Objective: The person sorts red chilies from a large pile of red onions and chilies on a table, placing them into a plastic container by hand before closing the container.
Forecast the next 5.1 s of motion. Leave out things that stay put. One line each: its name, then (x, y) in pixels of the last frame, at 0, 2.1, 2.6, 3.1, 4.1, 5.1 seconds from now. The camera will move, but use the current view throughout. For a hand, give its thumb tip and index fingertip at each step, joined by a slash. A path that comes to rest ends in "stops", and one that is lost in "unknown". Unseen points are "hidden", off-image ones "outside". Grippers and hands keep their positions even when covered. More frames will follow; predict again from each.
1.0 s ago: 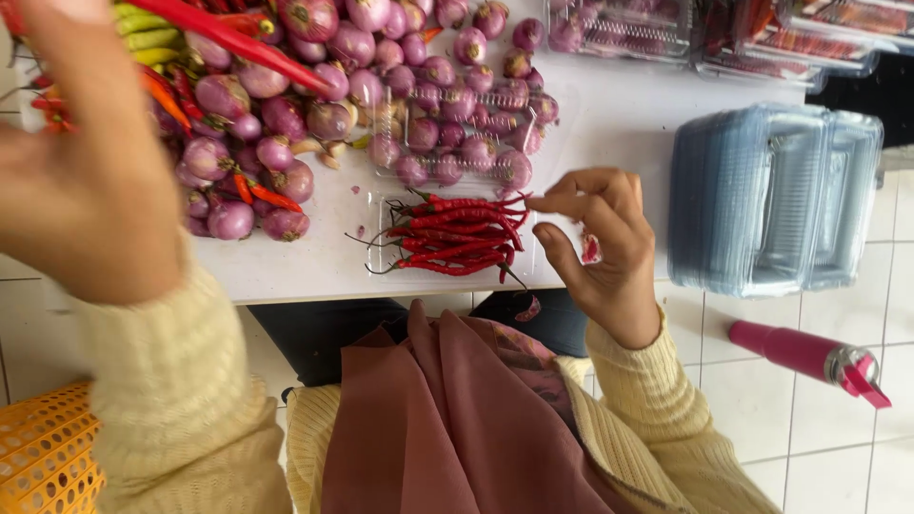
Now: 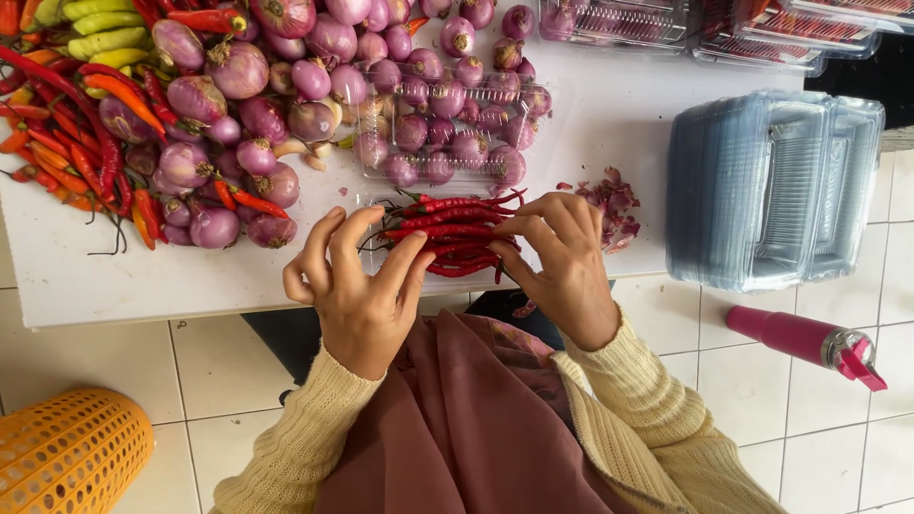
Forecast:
red chili with long stem: hidden hidden hidden hidden (452, 264) (427, 268)
right hand: (492, 239)/(499, 230) (537, 218)/(527, 210) (535, 217)/(525, 209) (549, 213)/(541, 204) (483, 263)/(485, 258) (531, 241)/(522, 230)

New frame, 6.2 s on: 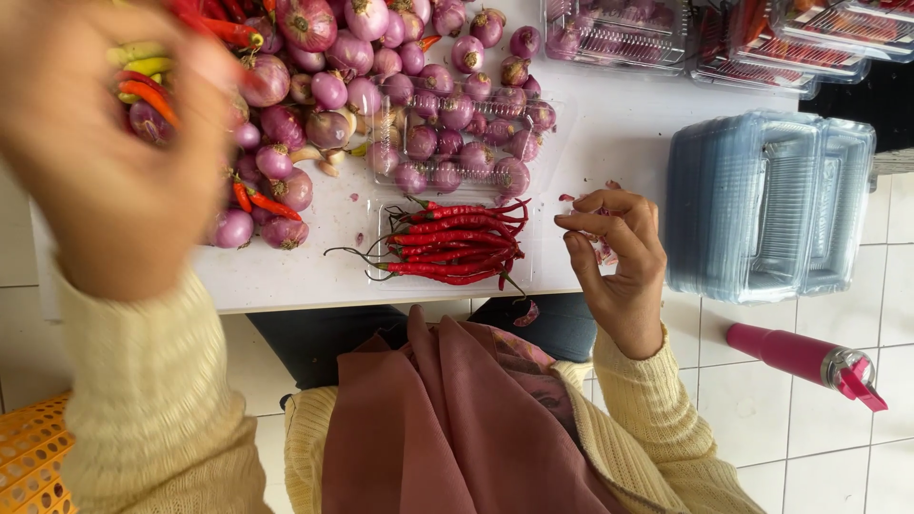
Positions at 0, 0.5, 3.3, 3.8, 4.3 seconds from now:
curved red chili: (207, 31) (478, 255) (451, 272) (451, 272) hidden
thin red chili: hidden hidden hidden (254, 28) (458, 262)
left hand: (190, 31)/(188, 59) (473, 267)/(468, 252) unknown
right hand: (574, 229)/(562, 223) (501, 280)/(495, 243) (537, 247)/(529, 235) (557, 241)/(550, 227) (501, 263)/(495, 247)

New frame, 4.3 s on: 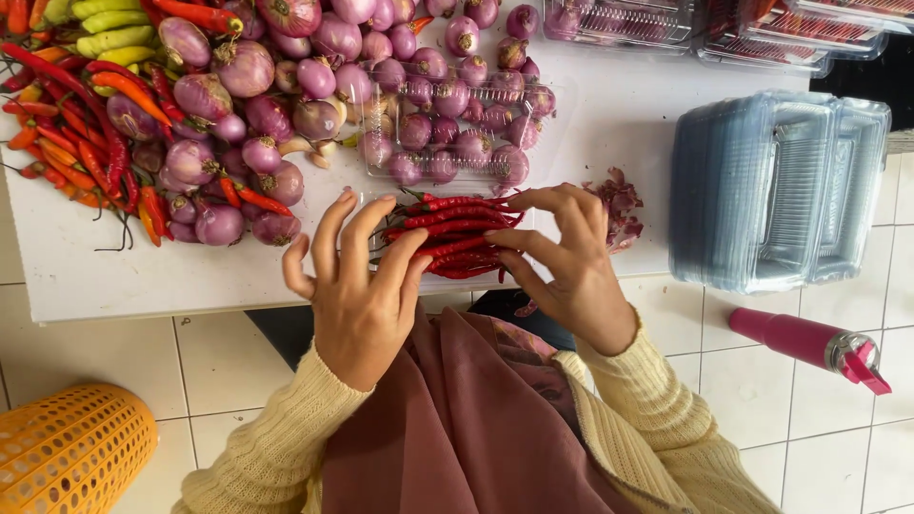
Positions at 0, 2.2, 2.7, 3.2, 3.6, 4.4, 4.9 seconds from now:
glossy red chili: hidden (90, 23) (90, 23) (90, 23) (90, 23) (90, 23) (126, 60)
right hand: (499, 249)/(493, 232) (530, 239)/(523, 223) (534, 239)/(528, 223) (565, 234)/(562, 215) (542, 234)/(538, 225) (529, 237)/(522, 223) (547, 231)/(539, 217)

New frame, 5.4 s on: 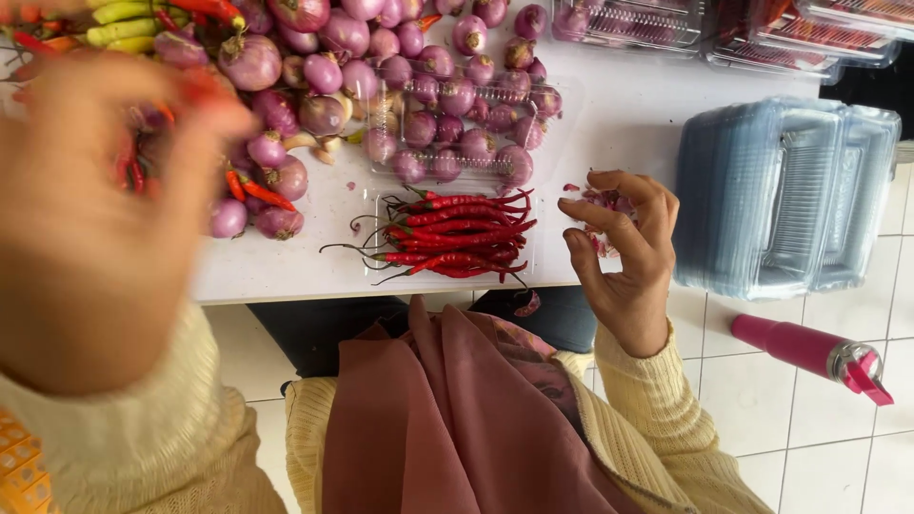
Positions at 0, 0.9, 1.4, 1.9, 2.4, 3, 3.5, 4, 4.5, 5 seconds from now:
clear plastic clamshell container: (450, 204) (450, 204) (452, 222) (452, 232) (443, 233) (493, 210) (653, 159) (584, 134) (593, 28) outside
glossy red chili: (200, 89) (464, 215) hidden hidden hidden hidden hidden hidden hidden hidden
left hand: (305, 114)/(239, 122) (443, 231)/(402, 197) (327, 193)/(348, 157) (385, 257)/(341, 210) (369, 265)/(356, 226) (409, 250)/(398, 213) (571, 191)/(561, 153) (515, 151)/(504, 131) (519, 44)/(500, 23) outside
right hand: (573, 222)/(565, 207) (570, 193)/(585, 159) (589, 214)/(580, 155) (530, 260)/(569, 199) (542, 259)/(560, 213) (623, 246)/(643, 197) (800, 221)/(839, 173) (713, 194)/(694, 161) (687, 97)/(672, 101) (689, 28)/(681, 36)

